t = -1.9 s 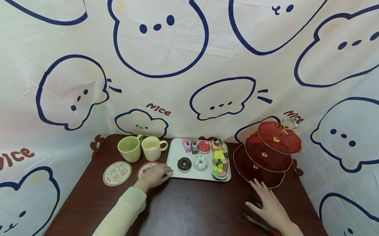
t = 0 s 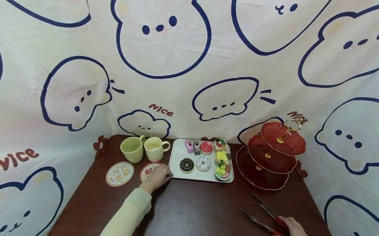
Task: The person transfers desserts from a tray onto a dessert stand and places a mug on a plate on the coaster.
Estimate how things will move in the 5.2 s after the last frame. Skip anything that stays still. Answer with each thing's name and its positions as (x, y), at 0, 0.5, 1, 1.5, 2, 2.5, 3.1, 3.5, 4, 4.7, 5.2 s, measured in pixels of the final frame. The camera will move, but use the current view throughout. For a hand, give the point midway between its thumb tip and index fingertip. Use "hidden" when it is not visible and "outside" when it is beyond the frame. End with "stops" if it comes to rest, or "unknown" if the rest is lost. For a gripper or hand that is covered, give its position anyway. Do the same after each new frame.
metal tongs with red handles: hidden (260, 201) (253, 189) (245, 185) (240, 184) (239, 184) (238, 184) (238, 185) (238, 184) (250, 178) (258, 178)
small round cake with green, yellow and pink toppings: (223, 171) (223, 171) (223, 171) (223, 171) (223, 171) (223, 171) (223, 170) (222, 170) (222, 169) (235, 163) (244, 162)

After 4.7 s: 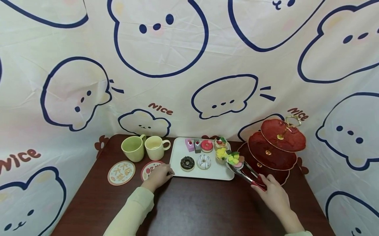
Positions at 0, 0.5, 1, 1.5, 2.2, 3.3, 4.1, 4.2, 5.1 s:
metal tongs with red handles: (250, 176) (258, 176) (261, 177) (264, 176) (264, 175) (264, 177) (268, 182) (269, 183) (254, 176)
small round cake with green, yellow and pink toppings: (235, 161) (244, 159) (248, 161) (252, 161) stops
right hand: (252, 181) (260, 181) (264, 182) (267, 181) (266, 180) (267, 183) (273, 190) (274, 191) (259, 185)

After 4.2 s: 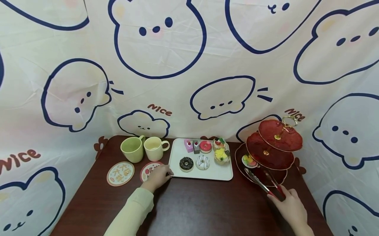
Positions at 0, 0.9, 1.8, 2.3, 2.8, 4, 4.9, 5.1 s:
metal tongs with red handles: (266, 183) (253, 176) (238, 170) (234, 168) (233, 167) (242, 171) (258, 178) (263, 180)
small round cake with yellow flower topping: (221, 156) (221, 156) (221, 156) (221, 156) (222, 156) (227, 158) (243, 164) (247, 166)
right hand: (272, 190) (257, 184) (242, 178) (238, 175) (237, 173) (244, 177) (261, 185) (265, 187)

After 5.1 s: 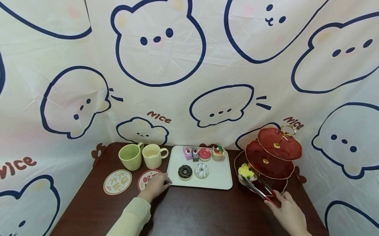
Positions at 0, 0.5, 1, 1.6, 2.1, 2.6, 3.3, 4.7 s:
metal tongs with red handles: (263, 189) (272, 193) (282, 198) (287, 192) (285, 187) (282, 188) (284, 190) (280, 205)
small round cake with yellow flower topping: (247, 174) (256, 178) (266, 181) (273, 179) (274, 178) (272, 178) stops
right hand: (265, 195) (275, 200) (286, 207) (291, 199) (284, 189) (284, 191) (287, 196) (285, 215)

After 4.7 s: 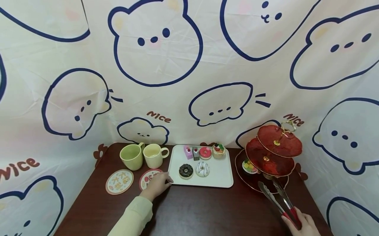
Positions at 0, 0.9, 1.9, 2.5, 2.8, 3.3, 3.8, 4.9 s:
metal tongs with red handles: (281, 203) (251, 177) (234, 165) (228, 162) (227, 161) (228, 163) (234, 171) (250, 183)
small round cake with red fruit and green leaf topping: (219, 151) (219, 151) (219, 151) (219, 151) (219, 150) (218, 152) (221, 156) (234, 166)
right hand: (287, 212) (256, 185) (239, 173) (233, 167) (231, 167) (233, 169) (238, 177) (254, 190)

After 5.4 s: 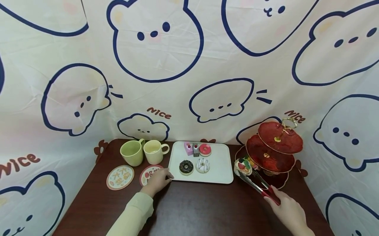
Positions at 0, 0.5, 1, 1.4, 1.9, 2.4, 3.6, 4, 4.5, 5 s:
metal tongs with red handles: (259, 185) (269, 189) (277, 192) (278, 191) (277, 188) (278, 188) (283, 193) (270, 193) (254, 183) (236, 176)
small round cake with red fruit and green leaf topping: (243, 167) (253, 172) (261, 175) stops
right hand: (264, 191) (274, 197) (282, 199) (281, 199) (281, 194) (282, 196) (289, 203) (276, 202) (260, 190) (241, 183)

